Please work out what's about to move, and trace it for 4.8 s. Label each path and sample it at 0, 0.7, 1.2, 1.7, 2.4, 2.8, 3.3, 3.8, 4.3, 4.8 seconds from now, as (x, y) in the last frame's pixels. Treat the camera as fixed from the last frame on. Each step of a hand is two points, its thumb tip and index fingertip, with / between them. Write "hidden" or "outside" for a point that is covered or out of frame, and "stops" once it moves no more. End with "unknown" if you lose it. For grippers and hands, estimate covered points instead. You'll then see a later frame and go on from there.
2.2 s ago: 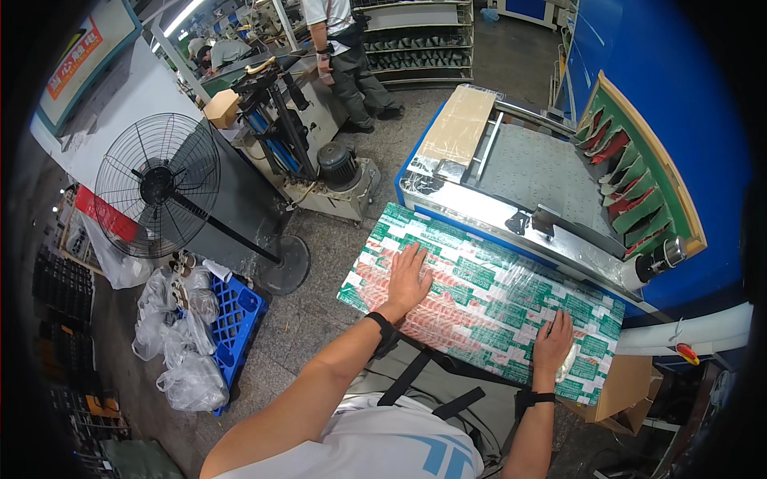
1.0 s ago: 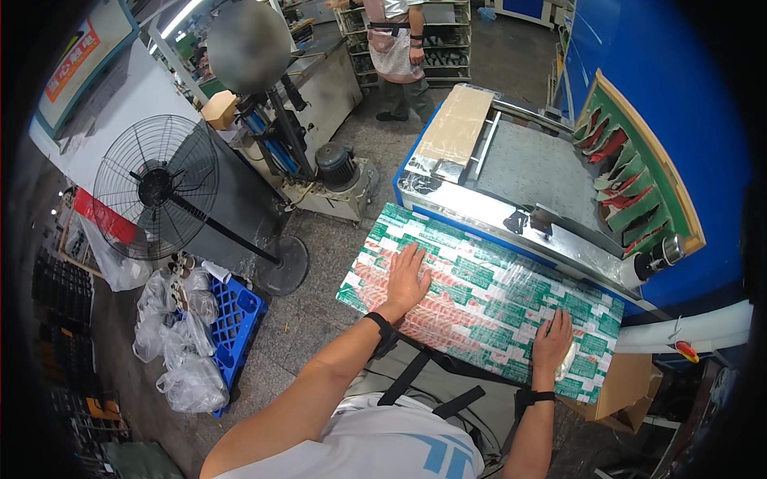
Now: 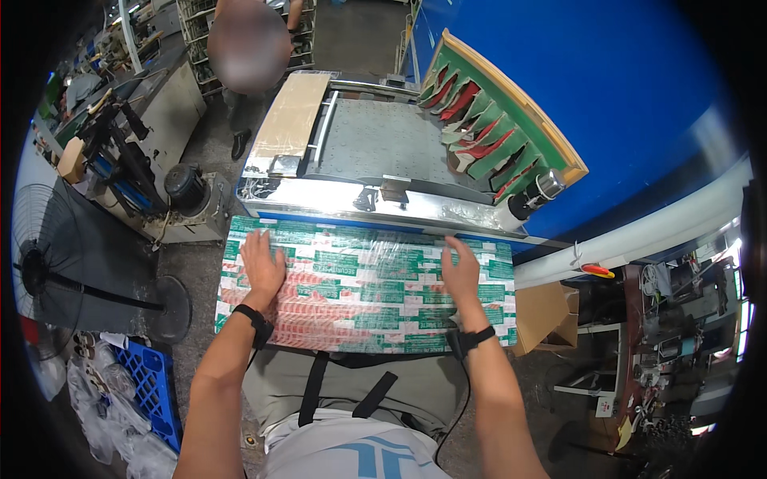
pair of brown sneakers: hidden (474, 156) (465, 159) (433, 149) (297, 127) stops
left hand: (277, 251)/(265, 232) (276, 259)/(263, 237) (276, 261)/(266, 237) (285, 258)/(271, 234) (289, 258)/(274, 236) (291, 259)/(275, 238) (285, 257)/(268, 237) stops
right hand: (445, 250)/(449, 238) (500, 153)/(515, 147) (478, 162)/(483, 146) (424, 147)/(423, 144) (269, 91)/(278, 96) (322, 159)/(318, 119) (371, 183)/(376, 161) (418, 294)/(427, 273) stops

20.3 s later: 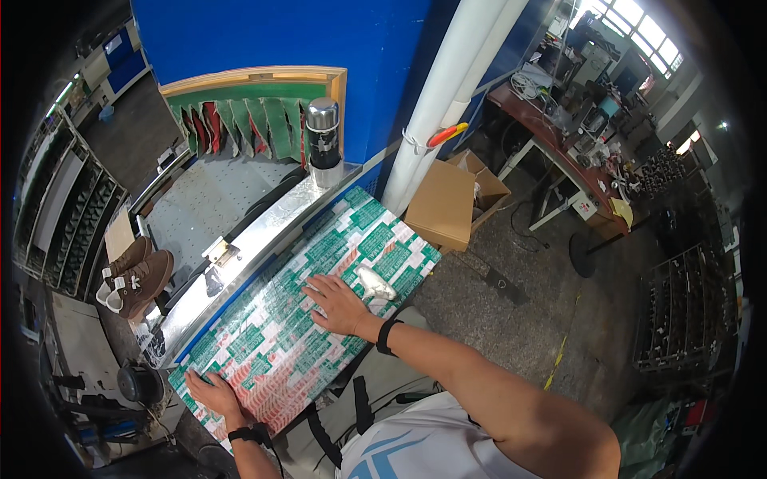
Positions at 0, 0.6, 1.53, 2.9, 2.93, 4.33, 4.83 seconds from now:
right hand: (313, 312)/(306, 288) (315, 309)/(309, 283) (323, 304)/(322, 298) (322, 306)/(312, 289) stops

